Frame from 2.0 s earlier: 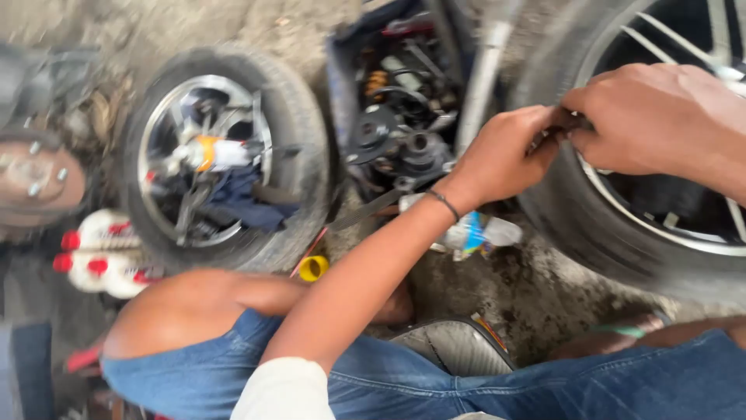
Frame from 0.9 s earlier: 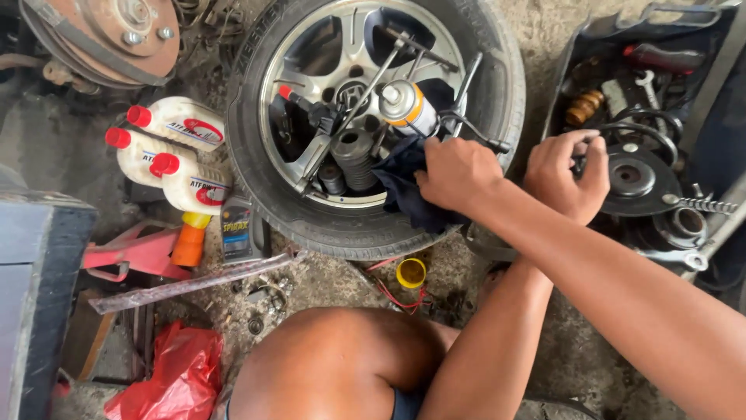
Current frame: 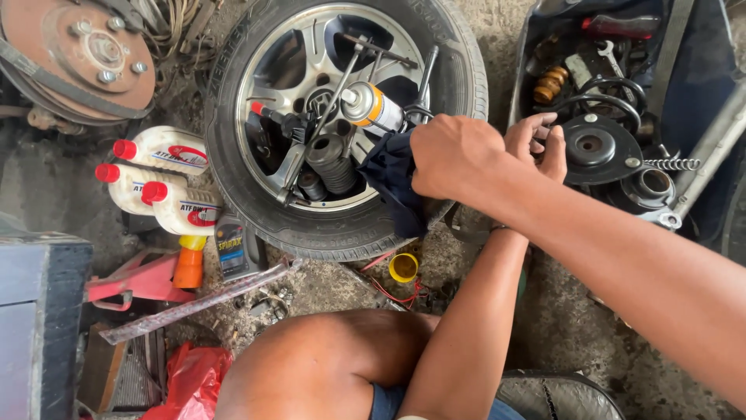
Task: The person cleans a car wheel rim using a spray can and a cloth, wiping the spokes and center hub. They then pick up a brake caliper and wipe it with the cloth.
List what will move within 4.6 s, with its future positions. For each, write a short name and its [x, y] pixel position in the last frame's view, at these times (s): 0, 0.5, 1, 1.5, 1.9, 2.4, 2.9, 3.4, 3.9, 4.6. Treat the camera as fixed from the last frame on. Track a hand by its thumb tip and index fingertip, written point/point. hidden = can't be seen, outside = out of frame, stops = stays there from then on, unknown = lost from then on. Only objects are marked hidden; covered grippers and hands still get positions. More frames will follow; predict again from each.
white and orange spray can: [373, 108] [373, 108] [373, 108] [373, 108] [373, 108] [357, 75] outside outside outside outside
wire brush: hidden hidden [370, 149] [374, 121] [319, 109] [318, 99] outside outside outside outside
navy blue cloth: [394, 177] [404, 171] [383, 186] [383, 186] [383, 186] [383, 186] [381, 149] outside hidden outside
left hand: [555, 124]/[554, 114] [551, 127]/[549, 116] [550, 123]/[551, 112] [519, 120]/[521, 104] [470, 112]/[475, 106] [425, 124]/[428, 121] [382, 167]/[357, 174] outside outside outside
right hand: [432, 175]/[442, 173] [420, 172]/[457, 180] [430, 145]/[408, 141] [427, 130]/[435, 114] [346, 132]/[342, 70] [359, 118]/[363, 66] outside outside outside outside

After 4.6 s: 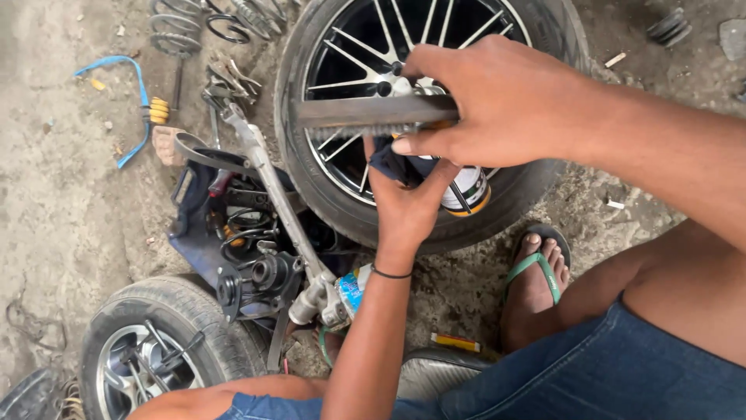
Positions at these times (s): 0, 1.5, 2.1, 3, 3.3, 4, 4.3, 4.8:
white and orange spray can: [462, 177] [438, 191] [489, 184] [585, 178] stops
wire brush: [379, 113] [376, 158] [434, 144] [551, 152] [557, 158] [564, 153] [556, 160] [534, 142]
navy blue cloth: [397, 163] [384, 211] [443, 202] [498, 182] [503, 183] [499, 191] [488, 193] [466, 195]
left hand: [456, 151]/[405, 106] [443, 207]/[407, 155] [498, 211]/[462, 151] [511, 184]/[511, 158] [511, 187]/[514, 160] [509, 193]/[513, 164] [496, 193]/[499, 162] [479, 182]/[483, 173]
right hand: [404, 147]/[415, 84] [410, 169]/[429, 112] [491, 137]/[527, 137] [620, 169]/[610, 157] [610, 186]/[596, 162] [583, 181]/[598, 172] [574, 180]/[586, 177] [570, 166]/[572, 143]

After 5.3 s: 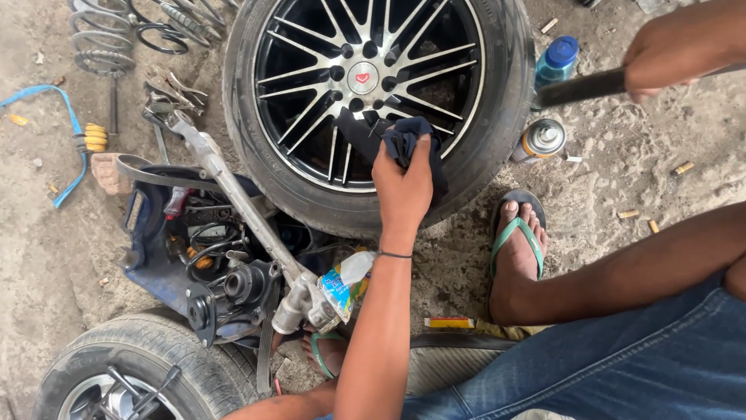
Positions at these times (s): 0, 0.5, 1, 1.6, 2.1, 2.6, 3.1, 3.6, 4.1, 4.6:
white and orange spray can: [540, 140] [540, 140] [540, 140] [540, 140] [540, 140] [539, 149] [538, 157] [509, 130] [479, 134] [495, 108]
wire brush: [585, 87] [590, 117] [569, 128] hidden hidden [559, 127] stops
navy blue cloth: [413, 146] [466, 140] [542, 136] [548, 142] [537, 142] [534, 138] [530, 137] [469, 128] [427, 136] [375, 95]
left hand: [425, 140]/[421, 126] [466, 141]/[472, 107] [544, 141]/[551, 101] [551, 142]/[551, 110] [537, 141]/[536, 111] [535, 136]/[533, 111] [533, 137]/[527, 111] [473, 128]/[467, 101] [449, 133]/[435, 109] [407, 96]/[402, 85]
right hand: [625, 99]/[640, 105] [623, 136]/[624, 130] [600, 141]/[598, 135] [595, 149]/[601, 149] [594, 144]/[559, 123] [546, 174]/[552, 142] [541, 174]/[558, 141] [520, 153]/[504, 106] [485, 138]/[454, 75] [445, 148]/[396, 38]

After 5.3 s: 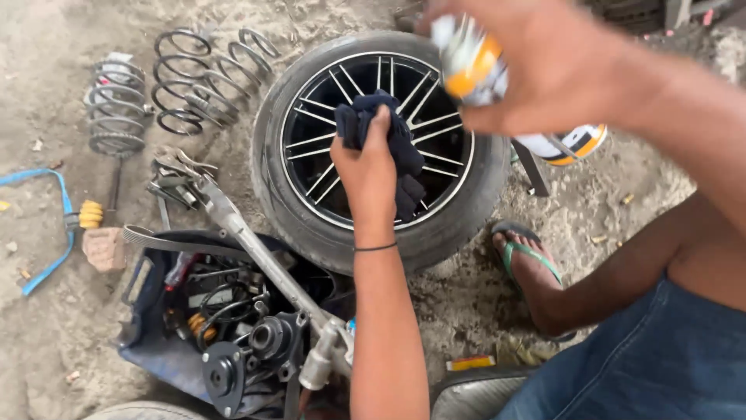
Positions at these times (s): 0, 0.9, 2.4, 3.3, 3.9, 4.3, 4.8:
white and orange spray can: [519, 93] [520, 140] [511, 158] [500, 169] [510, 167] [522, 164] [529, 146]
navy blue cloth: [375, 128] [387, 131] [381, 161] [384, 159] stops
left hand: [380, 112]/[383, 107] [397, 141]/[370, 112] [396, 172]/[380, 151] [405, 168]/[383, 151] [400, 162]/[382, 147] stops
right hand: [475, 112]/[437, 27] [479, 164]/[442, 123] [473, 185]/[444, 136] [473, 198]/[435, 153] [482, 193]/[440, 152] [495, 184]/[456, 147] [504, 170]/[465, 130]

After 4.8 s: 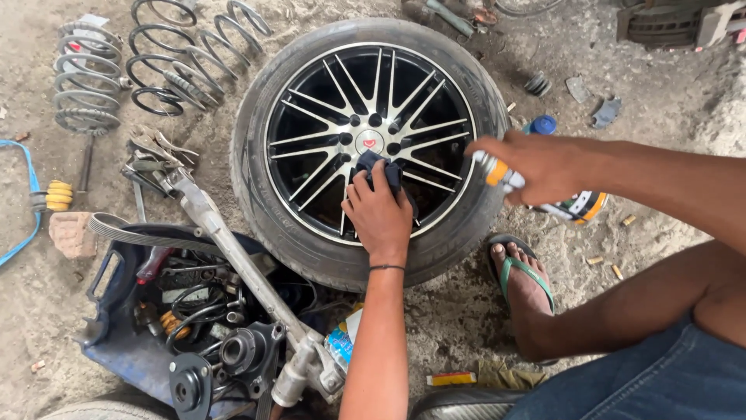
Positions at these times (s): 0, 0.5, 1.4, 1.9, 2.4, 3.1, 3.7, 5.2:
white and orange spray can: [540, 187] [528, 176] [522, 166] [507, 118] [474, 92] [453, 75] [436, 64] [345, 92]
navy blue cloth: [378, 170] [378, 173] [381, 174] [394, 151] [394, 151] [388, 140] [387, 142] [394, 144]
left hand: [394, 184]/[379, 162] [396, 188]/[380, 164] [398, 190]/[382, 164] [402, 176]/[395, 141] [407, 174]/[394, 143] [398, 162]/[386, 131] stops
right hand: [508, 205]/[470, 155] [487, 187]/[473, 125] [478, 175]/[459, 117] [473, 125]/[462, 64] [438, 95]/[437, 40] [418, 73]/[418, 20] [405, 68]/[396, 20] [338, 105]/[299, 67]

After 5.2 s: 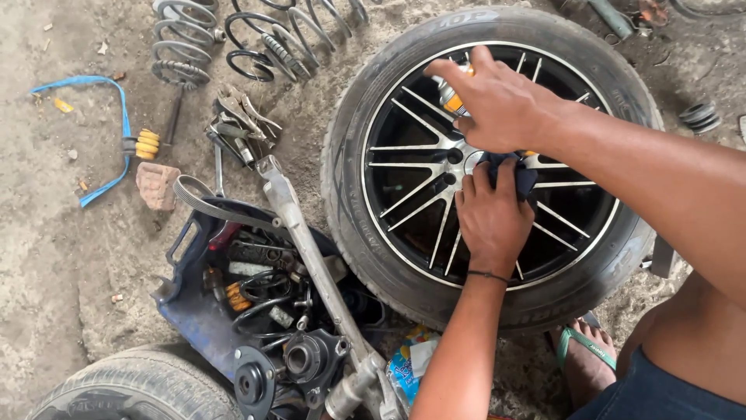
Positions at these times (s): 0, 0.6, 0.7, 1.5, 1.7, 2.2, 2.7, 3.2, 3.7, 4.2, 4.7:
white and orange spray can: [478, 111] [467, 124] [463, 131] [426, 198] [426, 209] [431, 239] [453, 270] [466, 296] [483, 298] [497, 291] [512, 255]
navy blue cloth: [513, 175] [513, 194] [477, 196] [353, 225] [348, 223] [343, 229] [344, 225] [360, 228] [376, 226] [395, 222] [409, 220]
black cloth: hidden hidden hidden [390, 238] [385, 232] [382, 238] [384, 238] [394, 240] [412, 245] [430, 248] [438, 246]
left hand: [514, 199]/[508, 160] [505, 208]/[511, 170] [471, 196]/[462, 174] [357, 225]/[325, 222] [355, 224]/[323, 226] [349, 231]/[323, 229] [351, 228]/[327, 223] [366, 230]/[358, 224] [383, 227]/[367, 219] [398, 226]/[383, 210] [417, 229]/[403, 210]
right hand: [464, 125]/[430, 71] [453, 139]/[416, 85] [447, 148]/[410, 96] [408, 222]/[371, 166] [414, 234]/[371, 186] [418, 259]/[373, 209] [439, 281]/[397, 237] [466, 319]/[415, 277] [486, 319]/[431, 286] [497, 316]/[452, 272] [505, 284]/[459, 226]

